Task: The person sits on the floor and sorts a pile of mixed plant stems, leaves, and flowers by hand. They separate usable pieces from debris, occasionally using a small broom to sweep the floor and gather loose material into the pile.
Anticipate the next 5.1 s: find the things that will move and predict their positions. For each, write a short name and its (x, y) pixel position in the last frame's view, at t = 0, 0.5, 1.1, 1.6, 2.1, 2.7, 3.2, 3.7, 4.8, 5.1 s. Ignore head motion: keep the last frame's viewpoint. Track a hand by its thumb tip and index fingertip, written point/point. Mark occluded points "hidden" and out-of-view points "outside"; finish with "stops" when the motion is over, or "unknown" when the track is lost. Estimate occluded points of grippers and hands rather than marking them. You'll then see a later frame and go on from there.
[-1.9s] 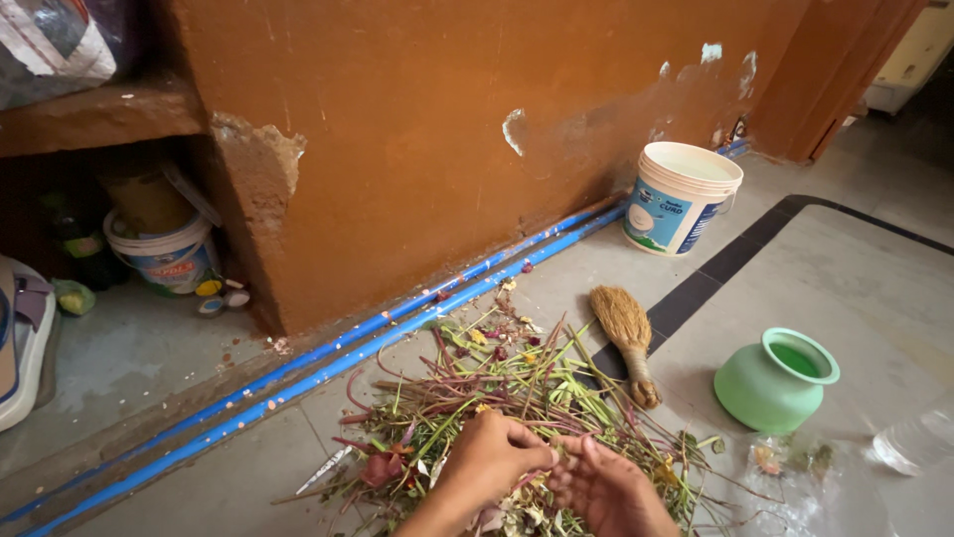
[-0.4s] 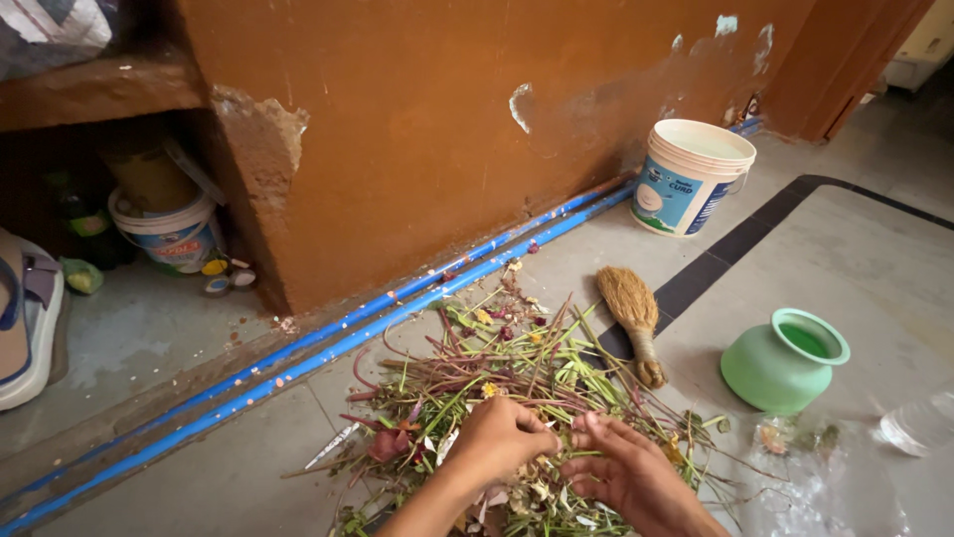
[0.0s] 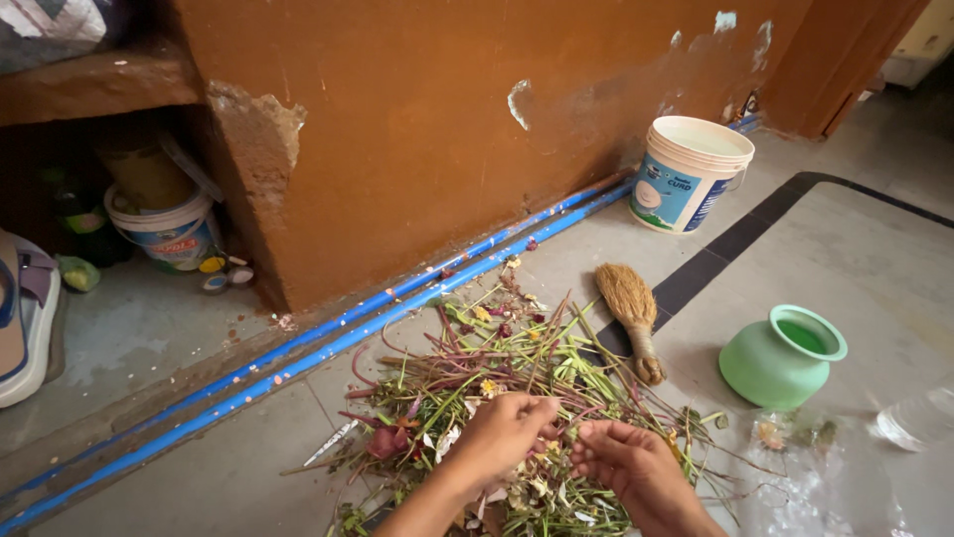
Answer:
pile of plant stems, leaves and flowers: (499, 406) (499, 406) (499, 406) (499, 406) (499, 406) (499, 406) (499, 406) (499, 406) (499, 406) (513, 322)
left hand: (557, 404)/(553, 415) (565, 416)/(548, 426) (534, 424)/(554, 407) (530, 393)/(537, 404) (501, 402)/(510, 411) (524, 457)/(516, 457) (509, 436)/(505, 435) (480, 318)/(475, 318) (459, 312)/(457, 313) (477, 329)/(472, 332)
right hand: (593, 436)/(580, 433) (588, 428)/(580, 430) (618, 415)/(608, 417) (679, 395)/(649, 392) (898, 398)/(870, 375) outside outside (739, 339)/(733, 330) (523, 314)/(519, 313) (568, 312)/(566, 308)

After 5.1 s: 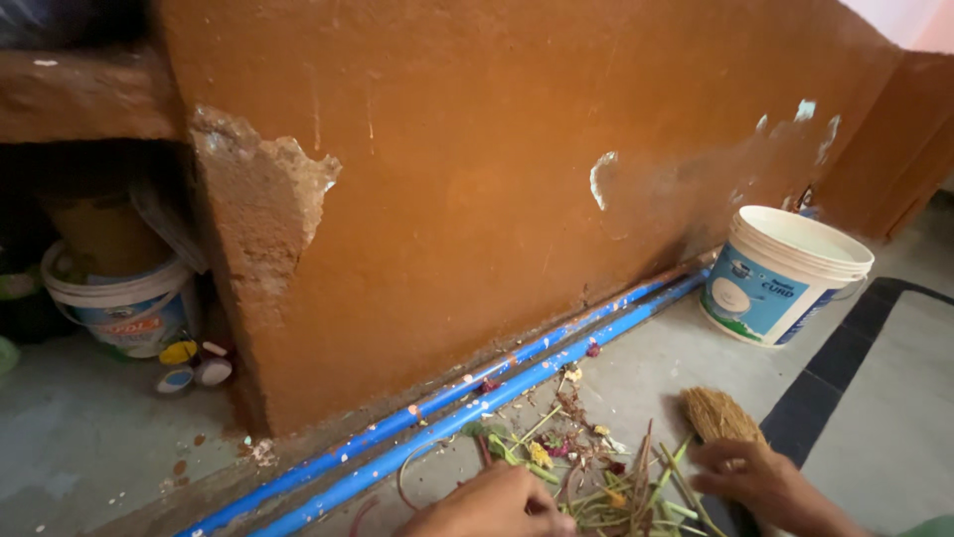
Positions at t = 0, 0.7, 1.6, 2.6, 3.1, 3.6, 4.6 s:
small straw hand broom: (724, 427) (623, 376) (542, 405) (570, 378) (559, 425) (582, 497) outside
pile of plant stems, leaves and flowers: (589, 489) (548, 470) (548, 470) (548, 470) (548, 470) outside outside
left hand: (558, 527)/(545, 524) (447, 425)/(456, 407) (475, 415)/(482, 401) (394, 441)/(401, 425) (437, 462)/(440, 445) (506, 533)/(509, 509) (568, 507)/(522, 511)
right hand: (691, 496)/(679, 483) (644, 426)/(645, 418) (578, 410)/(588, 411) (593, 382)/(611, 384) (635, 426)/(636, 412) (642, 499)/(650, 481) outside

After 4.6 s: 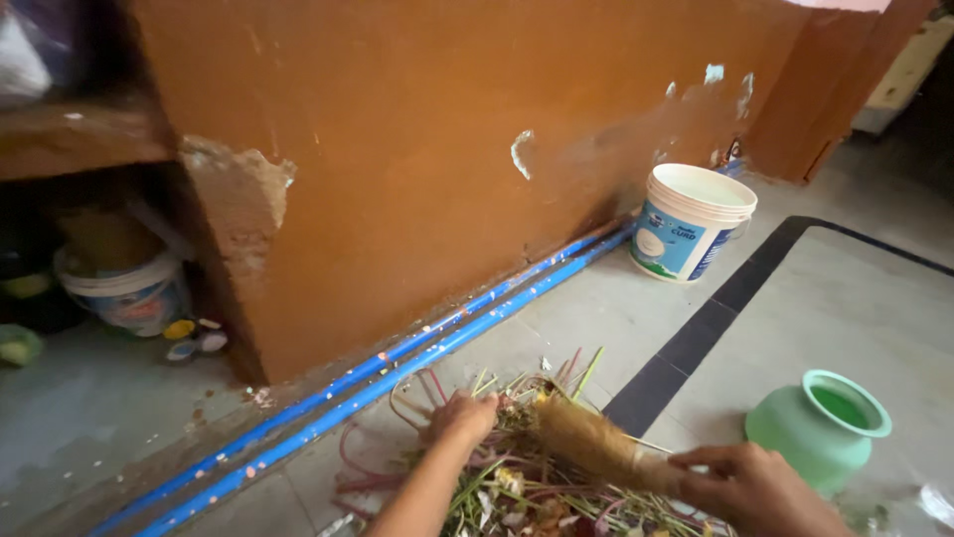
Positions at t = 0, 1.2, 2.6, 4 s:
small straw hand broom: (604, 450) (802, 506) outside outside
pile of plant stems, leaves and flowers: (529, 480) outside outside outside
left hand: (498, 392)/(468, 403) (507, 406)/(497, 454) (442, 489)/(429, 504) (487, 463)/(486, 468)
right hand: (670, 480)/(673, 471) outside outside outside

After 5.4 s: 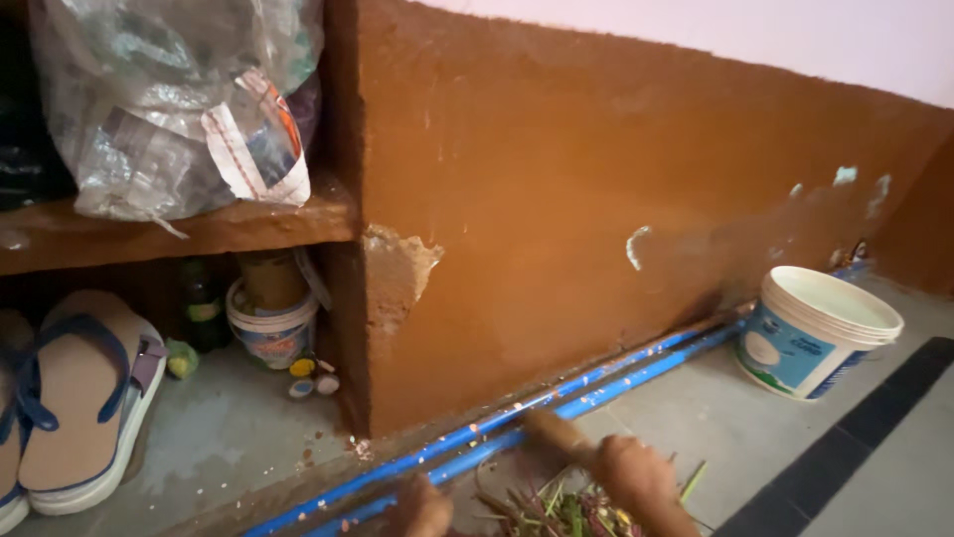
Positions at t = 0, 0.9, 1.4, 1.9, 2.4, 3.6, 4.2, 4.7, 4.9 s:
small straw hand broom: (559, 439) (481, 434) (541, 416) (493, 455) (458, 456) (459, 456) (505, 498) (657, 467) (644, 489)
left hand: (449, 486)/(422, 474) (395, 500)/(401, 469) (442, 469)/(429, 473) (473, 488)/(467, 485) (400, 476)/(402, 466) (402, 461)/(416, 453) (443, 471)/(458, 463) (464, 450)/(466, 448) (467, 446)/(467, 442)
right hand: (596, 458)/(610, 463) (508, 459)/(503, 456) (593, 427)/(587, 419) (543, 465)/(535, 463) (490, 492)/(497, 492) (498, 465)/(500, 468) (558, 497)/(564, 494) (737, 521)/(735, 485) outside/(726, 510)

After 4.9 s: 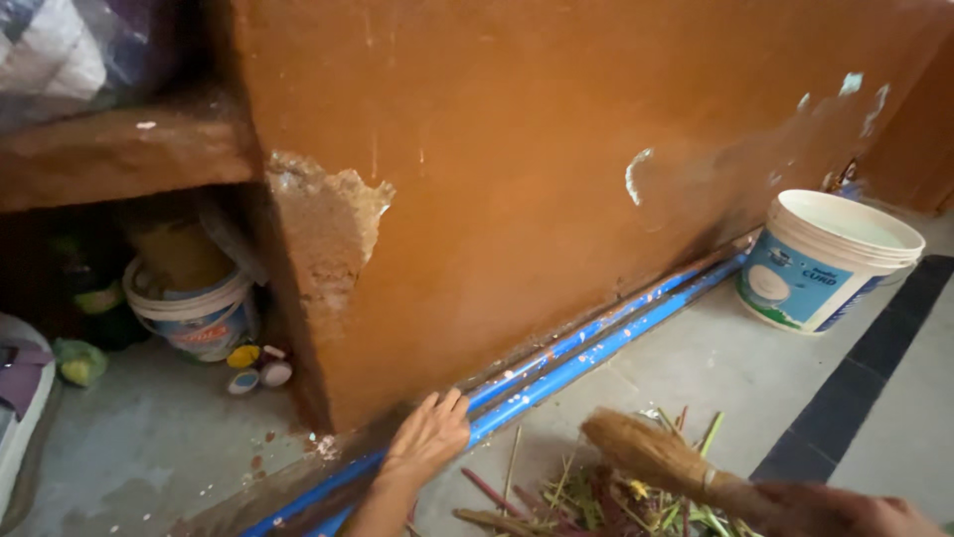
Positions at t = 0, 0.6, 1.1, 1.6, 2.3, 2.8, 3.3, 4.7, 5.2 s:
small straw hand broom: (668, 465) (533, 471) (532, 509) (470, 439) (514, 478) (456, 506) (437, 463) (568, 316) (568, 309)
left hand: (453, 432)/(452, 427) (437, 432)/(422, 431) (300, 387)/(289, 385) (385, 423)/(381, 429) (444, 476)/(451, 466) (355, 452)/(361, 448) (356, 458)/(369, 451) (448, 396)/(452, 394) (441, 401)/(448, 405)
right hand: (784, 526)/(770, 484) outside/(615, 493) (601, 506)/(614, 499) (500, 473)/(503, 470) (592, 475)/(574, 460) (547, 505)/(536, 490) (474, 503)/(478, 496) (581, 286)/(584, 282) (586, 285)/(592, 272)

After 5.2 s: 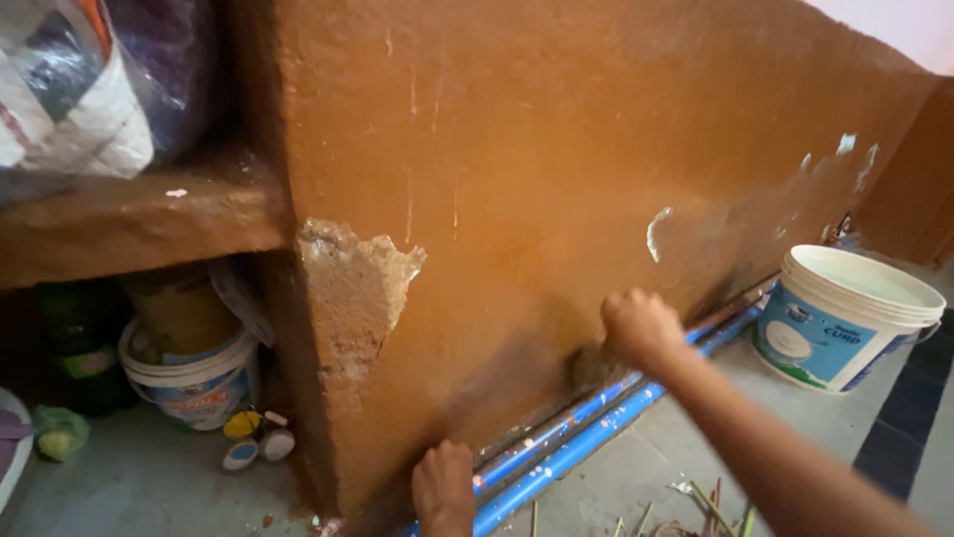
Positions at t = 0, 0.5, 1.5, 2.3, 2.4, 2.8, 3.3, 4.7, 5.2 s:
small straw hand broom: (592, 362) (537, 399) (473, 449) outside outside outside outside (558, 524) outside
left hand: (453, 466)/(460, 470) (440, 482)/(438, 447) (386, 416)/(393, 406) (205, 454)/(210, 438) (173, 454)/(184, 438) (220, 476)/(220, 458) outside/(275, 536) outside outside
right hand: (610, 337)/(616, 323) (568, 376)/(580, 358) (509, 412)/(520, 395) outside outside outside outside outside outside

